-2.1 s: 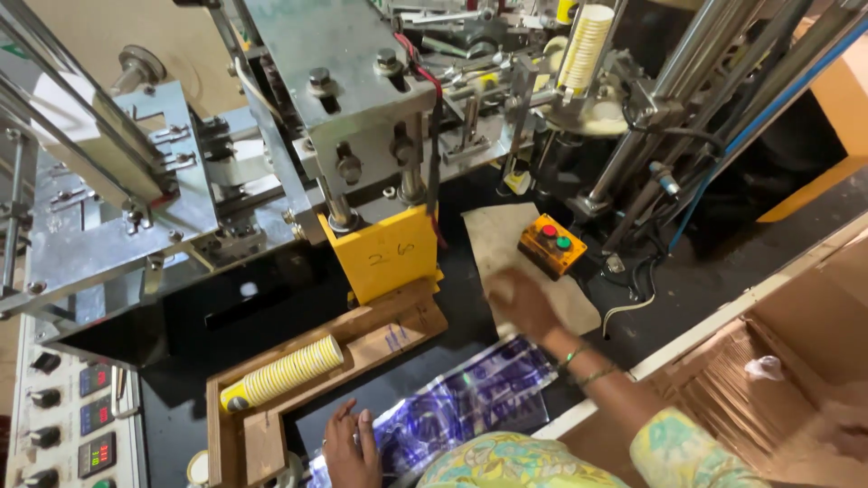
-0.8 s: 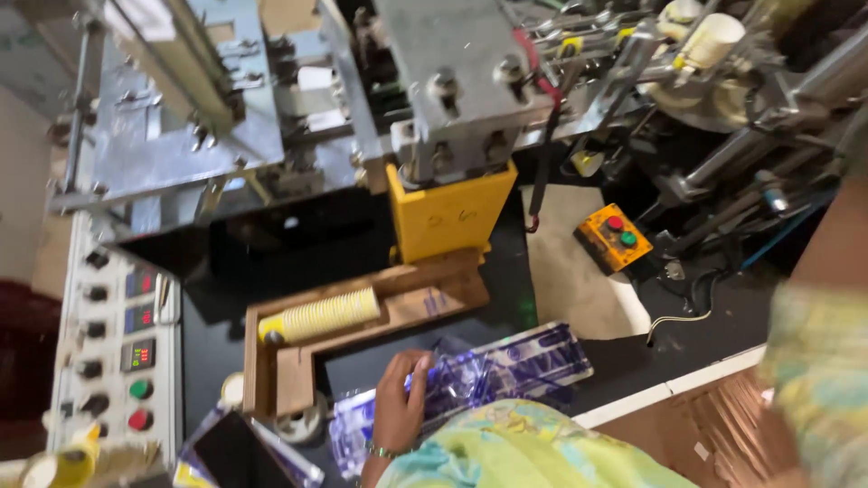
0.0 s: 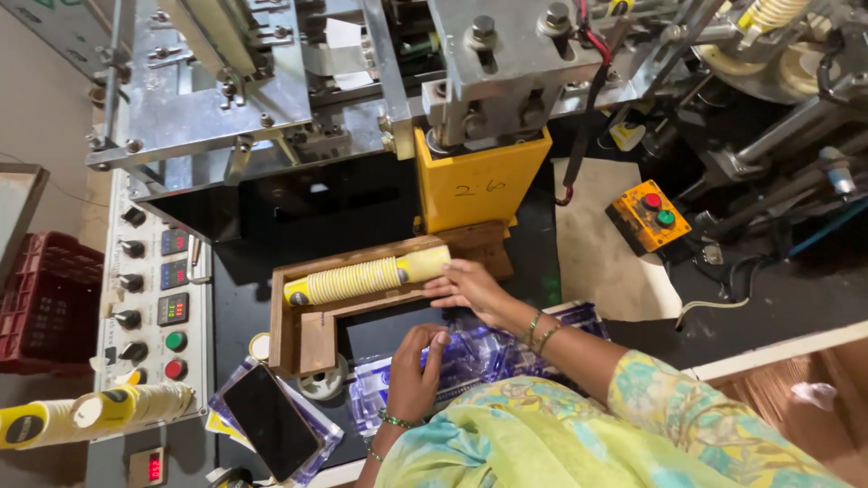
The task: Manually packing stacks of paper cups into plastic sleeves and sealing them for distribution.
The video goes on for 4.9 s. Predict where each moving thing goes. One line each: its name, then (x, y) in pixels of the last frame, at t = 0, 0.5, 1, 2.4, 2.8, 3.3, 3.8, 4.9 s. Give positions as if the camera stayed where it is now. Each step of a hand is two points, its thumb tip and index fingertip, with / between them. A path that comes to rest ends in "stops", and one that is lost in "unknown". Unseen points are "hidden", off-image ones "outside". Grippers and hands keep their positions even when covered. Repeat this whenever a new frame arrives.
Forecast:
long stack of yellow paper cups: (347, 282) (347, 282) (335, 290) (353, 287) (372, 282) (368, 284) (358, 287) (368, 286)
clear purple-printed plastic sleeve: (468, 350) (435, 343) (425, 336) (444, 324) (451, 328) (423, 338) (393, 341) (382, 342)
left hand: (441, 336)/(442, 337) (394, 331)/(395, 332) (394, 320)/(386, 315) (425, 315)/(415, 321) (432, 309)/(421, 316) (366, 325)/(358, 335) (325, 325)/(319, 334) (321, 324)/(315, 326)
right hand: (445, 266)/(433, 271) (463, 262)/(459, 255) (386, 298)/(376, 261) (450, 275)/(450, 268) (460, 274)/(461, 271) (455, 269)/(451, 271) (430, 270)/(434, 256) (431, 284)/(432, 259)

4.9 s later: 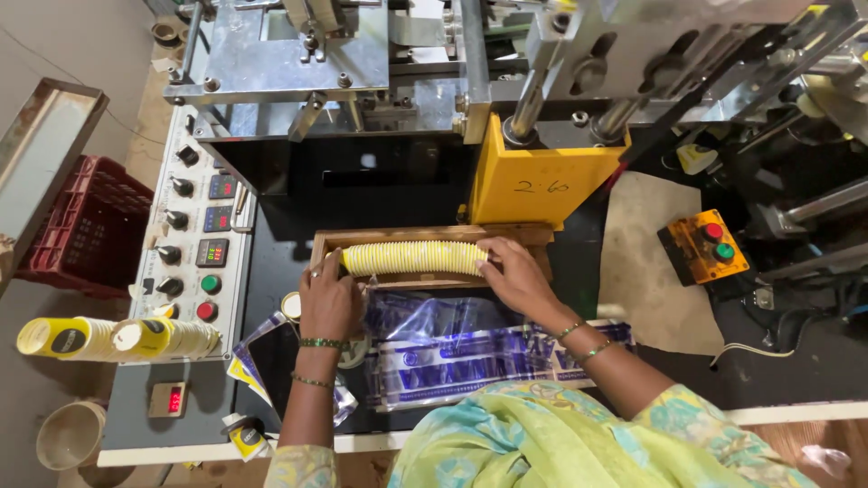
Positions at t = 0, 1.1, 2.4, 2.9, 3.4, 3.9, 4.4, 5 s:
clear purple-printed plastic sleeve: (414, 316) (430, 361) (469, 397) (473, 398) (474, 396) (487, 398) (490, 379) (459, 378)
pile of flat purple-printed sleeves: (495, 361) (508, 366) (519, 366) (509, 366) (509, 367) (522, 381) (525, 379) (526, 374)
left hand: (358, 286)/(351, 287) (355, 332)/(368, 329) (442, 389)/(433, 384) (435, 376)/(423, 374) (437, 375)/(424, 377) (461, 376)/(447, 379) (471, 370)/(463, 371) (415, 335)/(412, 340)
right hand: (477, 267)/(481, 243) (519, 351)/(513, 308) (549, 403)/(533, 325) (598, 363)/(631, 315) (594, 358)/(638, 317) (561, 414)/(553, 324) (562, 410)/(541, 323) (530, 353)/(518, 295)

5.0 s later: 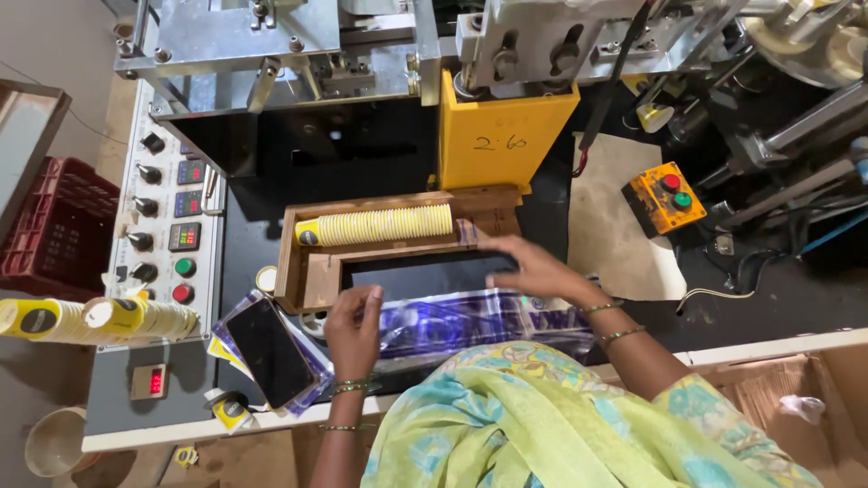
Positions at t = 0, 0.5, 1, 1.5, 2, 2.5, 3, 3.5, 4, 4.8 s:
long stack of yellow paper cups: (374, 225) (381, 228) (407, 225) (418, 245) (420, 239) (418, 241) (409, 240) (399, 241) (445, 246) (455, 236)
clear purple-printed plastic sleeve: (423, 328) (383, 305) (370, 274) (370, 257) (381, 256) (380, 260) (374, 256) (344, 245) (399, 265) (415, 260)
left hand: (379, 289)/(377, 295) (333, 250)/(321, 253) (359, 247)/(361, 245) (332, 195)/(356, 180) (334, 186)/(367, 158) (328, 193)/(350, 176) (321, 192)/(342, 174) (297, 189)/(311, 182) (375, 177)/(402, 176) (390, 184)/(418, 188)
right hand: (493, 303)/(481, 251) (448, 237)/(451, 232) (487, 235)/(491, 220) (464, 331)/(467, 272) (451, 310)/(464, 262) (452, 308)/(460, 255) (452, 313)/(443, 250) (464, 333)/(469, 263) (450, 245)/(466, 189) (471, 197)/(463, 168)

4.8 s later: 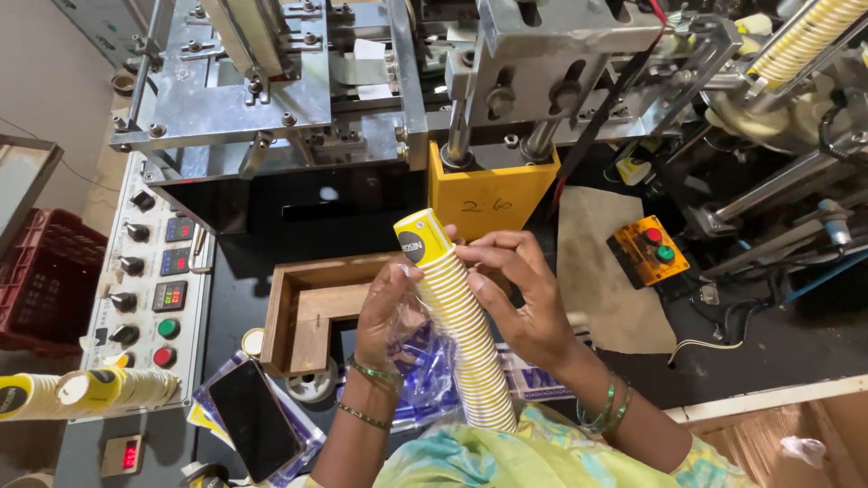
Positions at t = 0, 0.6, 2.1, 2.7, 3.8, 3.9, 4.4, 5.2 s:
long stack of yellow paper cups: (460, 320) (428, 334) (453, 354) (463, 333) (403, 292) (401, 293) (393, 295) (384, 304)
medium stack of yellow paper cups: (806, 41) hidden hidden (596, 308) hidden hidden hidden hidden
small stack of yellow paper cups: hidden hidden hidden hidden hidden hidden (506, 281) (540, 290)
clear purple-printed plastic sleeve: (420, 346) (389, 349) (412, 367) (416, 349) (451, 349) (465, 339) (475, 334) (381, 362)
left hand: (394, 270)/(422, 273) (343, 284)/(365, 273) (369, 313)/(386, 301) (365, 323)/(382, 313) (449, 341)/(436, 348) (467, 342)/(456, 343) (468, 336)/(461, 337) (323, 334)/(317, 338)
right hand: (474, 280)/(465, 253) (522, 400)/(513, 366) (770, 104)/(817, 43) (559, 324)/(571, 295) (498, 300)/(498, 268) (490, 302)/(491, 267) (504, 302)/(512, 266) (475, 313)/(480, 298)

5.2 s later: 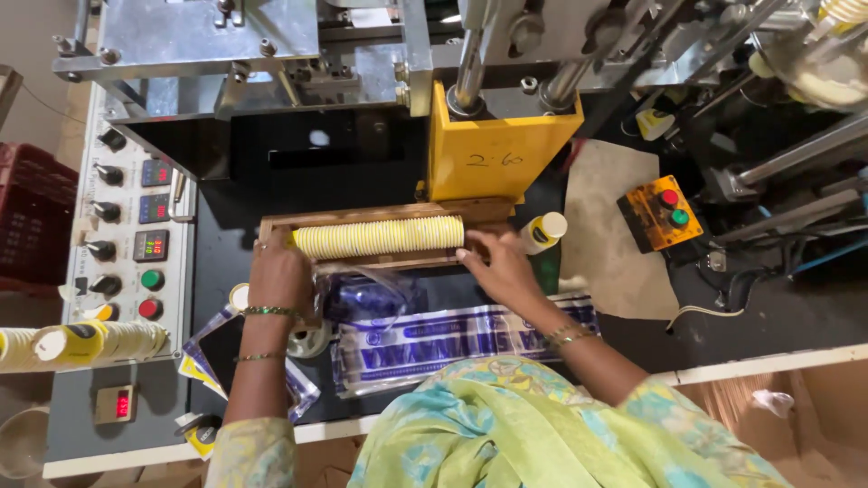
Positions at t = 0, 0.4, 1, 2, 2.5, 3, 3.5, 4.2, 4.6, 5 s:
long stack of yellow paper cups: (373, 239) (388, 254) (412, 272) (409, 273) (407, 271) (407, 273) (409, 272) (408, 267) stops
clear purple-printed plastic sleeve: (369, 297) (365, 303) (348, 246) (354, 245) (356, 246) (358, 249) stops
left hand: (309, 266)/(302, 270) (308, 261)/(310, 254) (289, 174)/(310, 170) (294, 172)/(314, 169) (294, 169)/(314, 166) (293, 168)/(313, 163) (292, 163)/(313, 161) (287, 161)/(309, 160) stops
right hand: (468, 252)/(474, 237) (486, 276)/(494, 256) (503, 363)/(502, 333) (514, 361)/(492, 335) (500, 358)/(479, 330) (487, 349)/(472, 321) (477, 340)/(461, 310) (462, 327)/(446, 294) (454, 318)/(440, 283) (447, 307)/(434, 273)

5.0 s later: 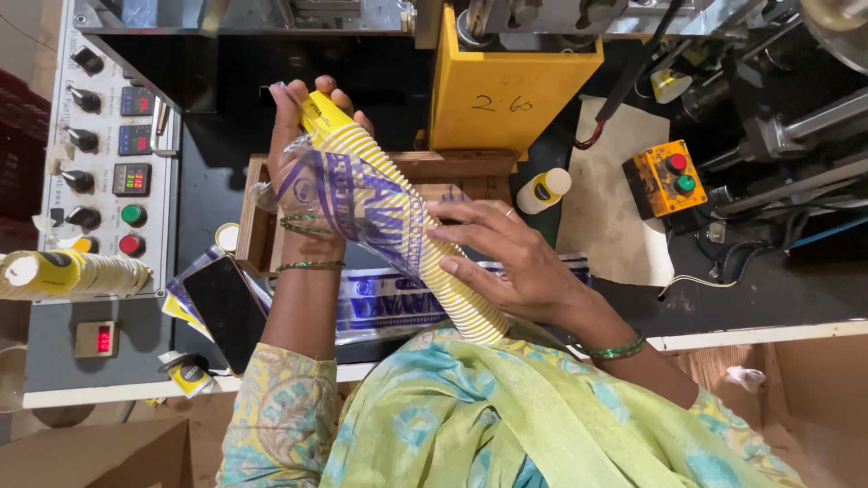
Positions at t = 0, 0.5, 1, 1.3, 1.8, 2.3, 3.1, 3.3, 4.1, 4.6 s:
long stack of yellow paper cups: (406, 217) (410, 212) (411, 211) (411, 211) (413, 214) (416, 215) (442, 244) (426, 261) (430, 270) (416, 274)
clear purple-printed plastic sleeve: (353, 205) (353, 203) (354, 211) (355, 211) (354, 217) (365, 218) (385, 219) (341, 173) (371, 100) (406, 259)
left hand: (270, 90)/(296, 93) (266, 88)/(292, 88) (258, 82)/(293, 88) (260, 78)/(296, 86) (263, 76)/(299, 86) (268, 70)/(305, 84) (375, 141)/(373, 133) (298, 68)/(308, 68) (393, 144)/(385, 124) (461, 346)/(463, 331)
right hand: (444, 265)/(431, 229) (440, 250)/(429, 212) (435, 236)/(421, 193) (435, 222)/(417, 186) (421, 209)/(402, 165) (413, 181)/(392, 140) (440, 186)/(419, 87) (391, 190)/(373, 130) (397, 200)/(389, 148) (489, 371)/(468, 312)

